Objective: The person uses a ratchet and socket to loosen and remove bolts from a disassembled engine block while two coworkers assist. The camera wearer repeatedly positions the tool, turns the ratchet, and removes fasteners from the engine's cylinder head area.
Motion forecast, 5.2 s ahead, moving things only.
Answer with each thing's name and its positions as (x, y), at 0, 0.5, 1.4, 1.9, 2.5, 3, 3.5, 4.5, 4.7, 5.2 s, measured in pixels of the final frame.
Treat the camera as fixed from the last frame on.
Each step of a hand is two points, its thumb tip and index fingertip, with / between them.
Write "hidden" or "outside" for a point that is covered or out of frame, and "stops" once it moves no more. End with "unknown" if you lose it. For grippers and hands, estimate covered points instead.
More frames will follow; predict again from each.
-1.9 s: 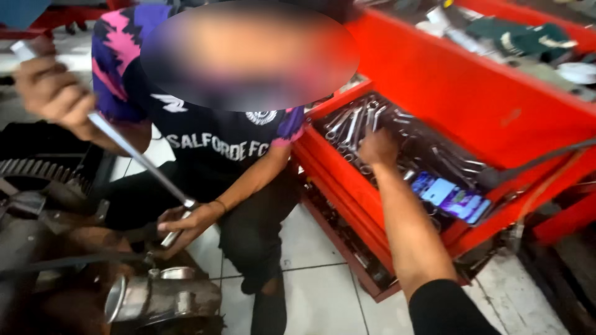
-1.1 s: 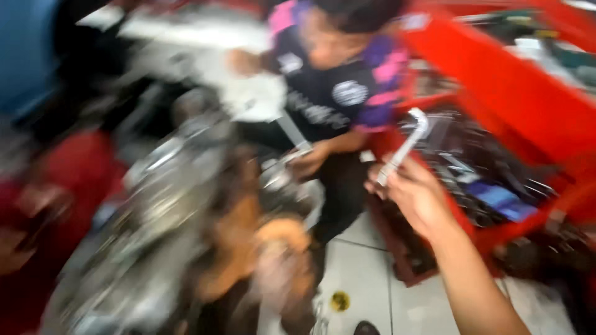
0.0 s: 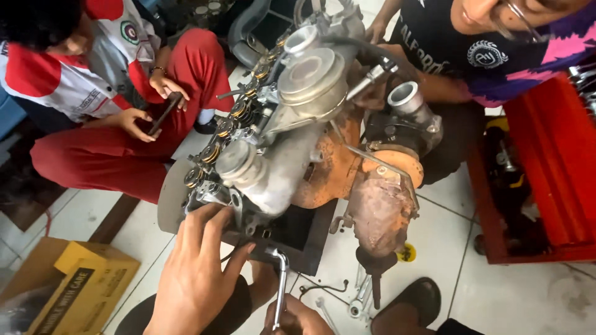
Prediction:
L-shaped chrome socket wrench: (281, 288) (292, 274) (315, 274) (329, 244) (328, 236) (288, 262) (281, 238) (280, 227) (280, 231) (282, 237)
left hand: (249, 248)/(227, 210) (259, 244)/(234, 206) (266, 243)/(234, 204) (260, 256)/(244, 205) (262, 258)/(244, 204) (256, 240)/(237, 208) (258, 244)/(246, 208) (255, 246)/(241, 210) (256, 248)/(241, 213) (275, 247)/(234, 216)
right hand: (274, 325)/(273, 319) (284, 310)/(279, 304) (298, 292)/(295, 291) (284, 249)/(294, 224) (288, 250)/(296, 235) (297, 279)/(276, 284) (281, 258)/(264, 263) (285, 244)/(279, 248) (285, 247)/(281, 247) (283, 256)/(280, 254)

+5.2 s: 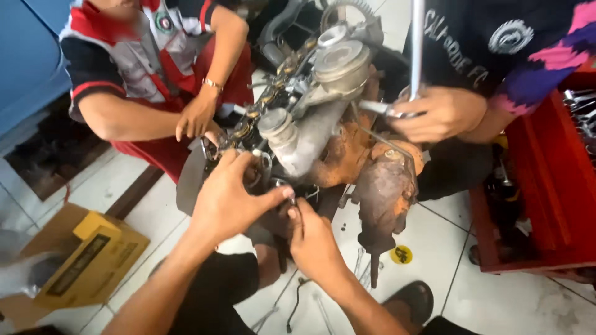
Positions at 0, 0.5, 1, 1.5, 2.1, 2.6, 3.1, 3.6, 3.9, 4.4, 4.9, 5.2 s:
L-shaped chrome socket wrench: (291, 197) (295, 200) (290, 203) (284, 199) (296, 208) (296, 216) (292, 210) (295, 212) (294, 213) (293, 220) (286, 222) (288, 216)
left hand: (286, 196)/(256, 170) (275, 208)/(261, 171) (278, 207)/(256, 156) (286, 197)/(268, 153) (281, 194)/(266, 146) (290, 203)/(262, 141) (296, 195)/(281, 134) (305, 189)/(287, 128) (301, 184)/(286, 128) (295, 188)/(275, 149) (291, 192)/(268, 160) (290, 193)/(267, 162)
right hand: (290, 212)/(288, 213) (292, 212)/(296, 215) (292, 214)/(297, 194) (275, 228)/(276, 222) (268, 258)/(270, 251) (274, 273)/(284, 273) (287, 234)/(297, 220) (299, 227)/(304, 212) (298, 227)/(302, 206) (252, 308)/(254, 302) (265, 293)/(273, 288) (278, 274)/(282, 271)

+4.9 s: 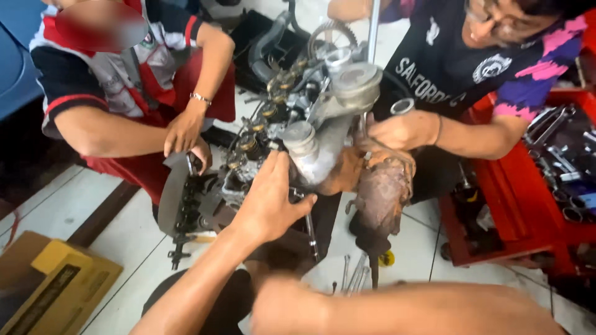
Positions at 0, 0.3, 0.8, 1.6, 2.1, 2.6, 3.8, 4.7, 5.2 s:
L-shaped chrome socket wrench: (310, 228) (312, 222) (314, 212) (308, 189) (313, 194) (345, 197) (357, 183) (327, 193) (346, 187)
left hand: (312, 199)/(289, 168) (312, 199)/(289, 170) (314, 195)/(289, 162) (316, 193)/(293, 168) (296, 189)/(299, 163) (293, 184)/(296, 159) (310, 192)/(310, 177) (304, 194)/(306, 173) (304, 188)/(307, 171)
right hand: (277, 303)/(284, 296) (290, 282)/(294, 279) outside/(291, 334) (317, 197)/(324, 185) (329, 201)/(330, 193) (343, 201)/(341, 193) (365, 181)/(362, 173) (348, 208)/(334, 183) (355, 198)/(362, 172)

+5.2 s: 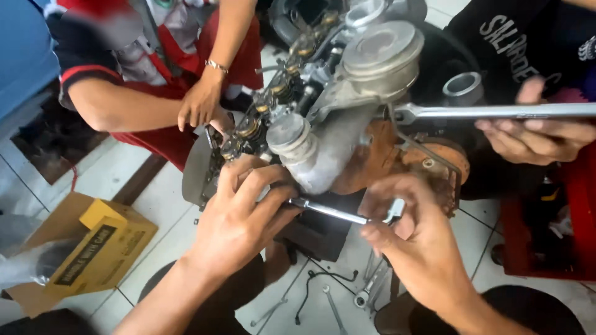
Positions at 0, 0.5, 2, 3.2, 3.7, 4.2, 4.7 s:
L-shaped chrome socket wrench: (346, 215) (346, 214) (349, 221) (352, 224) (332, 221) (340, 217) (348, 223)
left hand: (291, 211)/(291, 192) (294, 211)/(289, 190) (295, 229)/(290, 183) (297, 226)/(287, 185) (289, 225)/(275, 189) (294, 219)/(275, 181) (296, 218)/(281, 181)
right hand: (359, 234)/(373, 194) (350, 228)/(352, 216) (347, 223)/(368, 206) (342, 226)/(367, 202) (328, 222)/(335, 205) (336, 219)/(343, 202) (336, 222)/(349, 202)

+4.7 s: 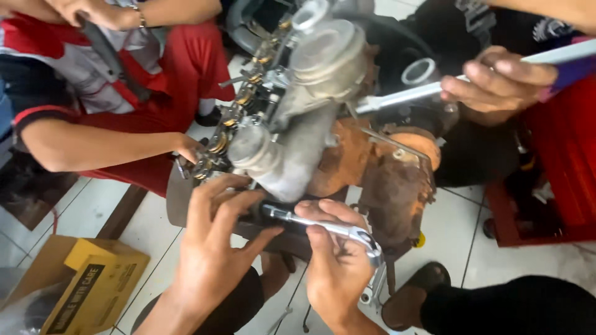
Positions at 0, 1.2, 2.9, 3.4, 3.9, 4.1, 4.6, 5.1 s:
L-shaped chrome socket wrench: (326, 226) (329, 228) (346, 282) outside outside outside outside (407, 324)
small dark metal engine flange: (255, 212) (255, 214) (270, 235) (319, 309) (382, 331) outside (383, 334) (379, 332)
left hand: (275, 226)/(255, 191) (276, 232)/(260, 196) (291, 250)/(266, 233) (318, 304)/(325, 295) outside/(390, 317) outside/(391, 326) outside/(399, 330) outside/(383, 316)
right hand: (315, 226)/(325, 205) (307, 229)/(318, 213) (326, 268)/(331, 269) unknown

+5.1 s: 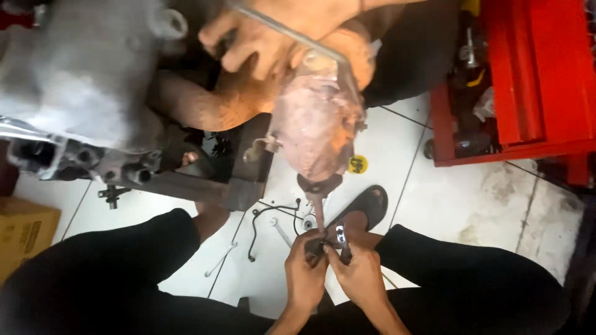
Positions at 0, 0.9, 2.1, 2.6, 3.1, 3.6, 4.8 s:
L-shaped chrome socket wrench: (342, 240) (334, 233) hidden hidden (377, 213) (372, 192) (376, 185)
small dark metal engine flange: (314, 248) (311, 242) hidden hidden (316, 229) (308, 249) (303, 260)
right hand: (324, 250)/(335, 250) (327, 245)/(336, 236) unknown

